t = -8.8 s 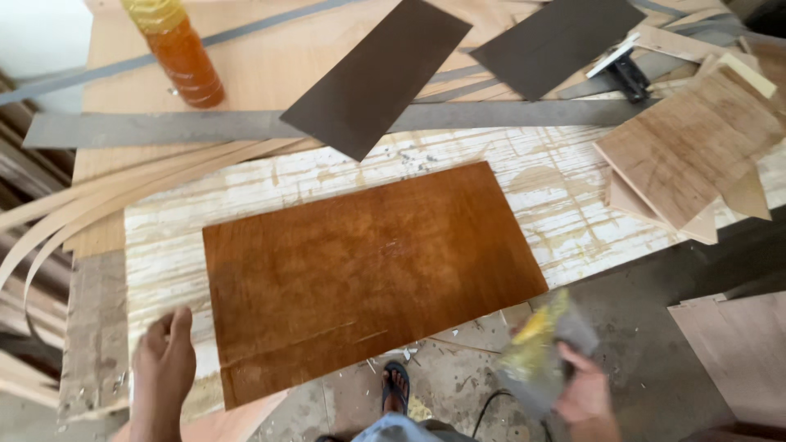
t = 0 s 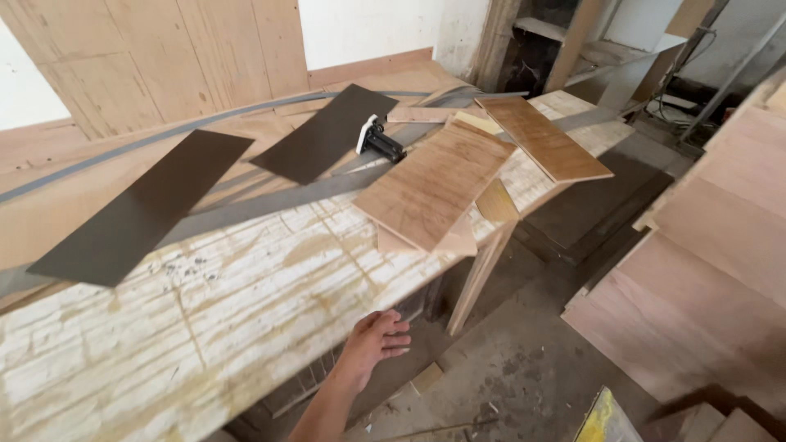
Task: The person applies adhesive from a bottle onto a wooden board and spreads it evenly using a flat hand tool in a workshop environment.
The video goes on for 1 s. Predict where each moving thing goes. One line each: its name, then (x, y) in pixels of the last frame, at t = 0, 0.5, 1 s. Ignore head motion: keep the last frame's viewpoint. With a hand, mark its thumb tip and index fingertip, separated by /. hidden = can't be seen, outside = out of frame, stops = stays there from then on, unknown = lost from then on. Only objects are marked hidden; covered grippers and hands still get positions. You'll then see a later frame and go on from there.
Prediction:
light brown plywood board: (435, 182) (428, 176) (276, 268)
left hand: (394, 320)/(400, 322) (412, 241)/(407, 245) (156, 366)/(169, 367)

